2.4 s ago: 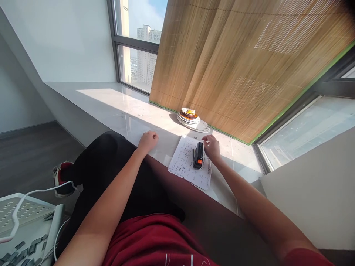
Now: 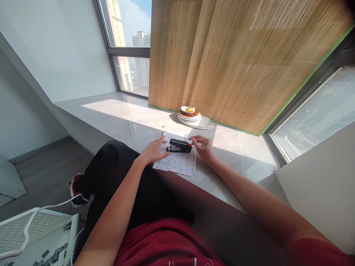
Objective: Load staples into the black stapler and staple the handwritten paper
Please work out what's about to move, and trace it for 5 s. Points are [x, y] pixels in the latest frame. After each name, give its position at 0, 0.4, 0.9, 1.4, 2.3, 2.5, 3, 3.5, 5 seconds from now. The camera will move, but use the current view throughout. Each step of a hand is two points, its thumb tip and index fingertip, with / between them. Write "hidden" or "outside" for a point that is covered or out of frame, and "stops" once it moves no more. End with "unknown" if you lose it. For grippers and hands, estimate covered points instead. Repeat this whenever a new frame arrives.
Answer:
small strip of staples: [163, 126] [163, 126] [163, 126] [163, 126] [163, 126] [163, 126] [163, 126] hidden [158, 140]
left hand: [169, 152]/[168, 137] [170, 153]/[166, 136] [170, 154]/[167, 138] [154, 135]/[163, 136] [181, 146]/[176, 145] [180, 145]/[176, 144] [159, 131]/[163, 131] [158, 132]/[161, 133] [165, 136]/[167, 134]
right hand: [193, 138]/[191, 146] [191, 140]/[192, 149] [180, 145]/[181, 140] [180, 151]/[172, 150] [176, 151]/[172, 149] [178, 148]/[174, 148] [202, 140]/[199, 140] [200, 137]/[196, 134] [180, 150]/[176, 142]

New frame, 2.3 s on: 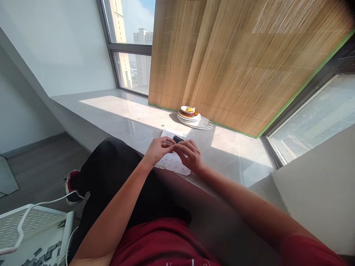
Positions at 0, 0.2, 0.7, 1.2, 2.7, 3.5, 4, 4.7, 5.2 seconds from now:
black stapler with orange button: [177, 140] [178, 140] [179, 146] [179, 146] [175, 147] [175, 147] [176, 147] [178, 147] [177, 151]
small strip of staples: [163, 126] [163, 126] [163, 126] hidden [157, 139] [164, 141] [164, 141] hidden hidden
left hand: [181, 146]/[176, 144] [180, 144]/[176, 143] [159, 130]/[162, 130] [158, 131]/[161, 132] [164, 135]/[167, 134] [166, 141]/[168, 140] [167, 142]/[166, 140] [168, 146]/[168, 144] [172, 152]/[172, 147]
right hand: [176, 151]/[171, 148] [178, 148]/[173, 147] [201, 140]/[198, 140] [199, 138]/[196, 134] [180, 149]/[176, 142] [180, 149]/[176, 141] [180, 149]/[177, 141] [181, 149]/[178, 141] [183, 152]/[179, 144]

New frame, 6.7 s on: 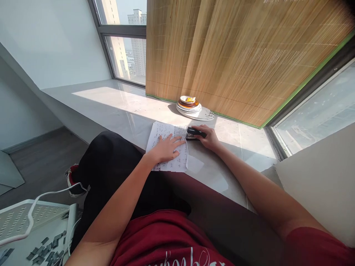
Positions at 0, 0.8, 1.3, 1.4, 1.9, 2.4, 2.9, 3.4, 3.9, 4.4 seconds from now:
black stapler with orange button: [195, 134] [190, 134] [191, 135] [190, 135] [189, 136] [194, 134] [181, 130] [192, 139] [182, 137] [182, 137]
handwritten white paper: [169, 148] [170, 148] [169, 148] [169, 148] [169, 148] [170, 149] [178, 154] stops
left hand: [177, 151]/[186, 142] [179, 152]/[187, 143] [179, 152]/[186, 143] [179, 152]/[186, 143] [179, 152]/[186, 143] [179, 152]/[186, 143] [157, 125]/[161, 125] [146, 129]/[149, 131] stops
right hand: [194, 135]/[190, 127] [191, 136]/[185, 128] [191, 136]/[185, 128] [191, 136]/[185, 128] [191, 136]/[184, 130] [194, 135]/[189, 126] [182, 132]/[182, 122] [190, 137]/[193, 132] [178, 127]/[176, 123] [178, 129]/[178, 125]

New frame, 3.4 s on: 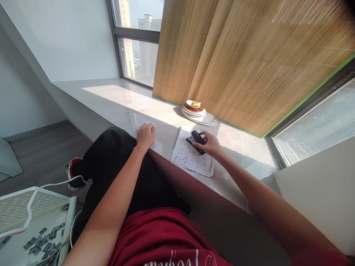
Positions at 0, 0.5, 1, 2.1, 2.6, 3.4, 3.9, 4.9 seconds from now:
black stapler with orange button: [197, 142] [185, 140] [185, 140] [190, 143] [190, 143] [189, 142] [192, 139] [190, 141]
left hand: [152, 129]/[155, 130] [151, 129]/[155, 131] [150, 129]/[155, 130] [181, 148]/[179, 138] [180, 148]/[179, 139] [179, 147]/[178, 139] [180, 144]/[176, 134] [179, 134]/[177, 131]
right hand: [194, 140]/[198, 135] [182, 129]/[181, 125] [182, 131]/[182, 127] [203, 138]/[202, 147] [207, 134]/[206, 144] [202, 143]/[211, 150] [192, 140]/[192, 136] [187, 144]/[190, 134]

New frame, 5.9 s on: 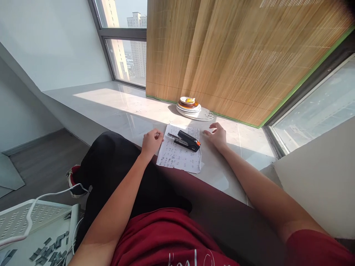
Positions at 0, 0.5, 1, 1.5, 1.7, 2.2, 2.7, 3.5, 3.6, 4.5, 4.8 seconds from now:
left hand: [164, 134]/[163, 138] [161, 129]/[161, 132] [168, 126]/[172, 125] [161, 127]/[161, 127] [159, 128]/[162, 127] [157, 129]/[159, 131] [166, 130]/[168, 128] [171, 136]/[175, 135] [172, 136]/[175, 135] [171, 136]/[173, 134] [169, 135]/[171, 133]
right hand: [206, 130]/[210, 128] [208, 128]/[205, 131] [206, 128]/[202, 132] [203, 128]/[201, 135] [200, 130]/[199, 137] [200, 130]/[199, 137] [196, 131]/[196, 138] stops

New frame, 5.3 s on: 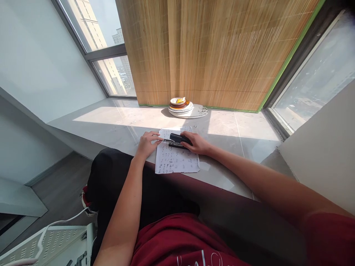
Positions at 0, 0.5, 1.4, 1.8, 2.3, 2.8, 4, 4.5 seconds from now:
black stapler with orange button: [180, 140] [182, 138] [182, 140] [181, 143] [181, 145] [181, 145] [197, 151] [194, 152]
handwritten white paper: [177, 154] [177, 154] [177, 154] [177, 154] [177, 154] [177, 154] [200, 158] [198, 158]
left hand: [160, 141]/[163, 140] [160, 139]/[162, 138] [163, 144]/[163, 140] [170, 146]/[170, 142] [175, 150]/[175, 143] [176, 150]/[173, 144] [156, 137]/[157, 140] [155, 137]/[156, 140]
right hand: [182, 143]/[179, 138] [185, 138]/[182, 134] [185, 139]/[182, 135] [185, 141]/[181, 137] [185, 142]/[181, 139] [185, 142]/[181, 139] [196, 141]/[201, 137] [186, 134]/[187, 128]

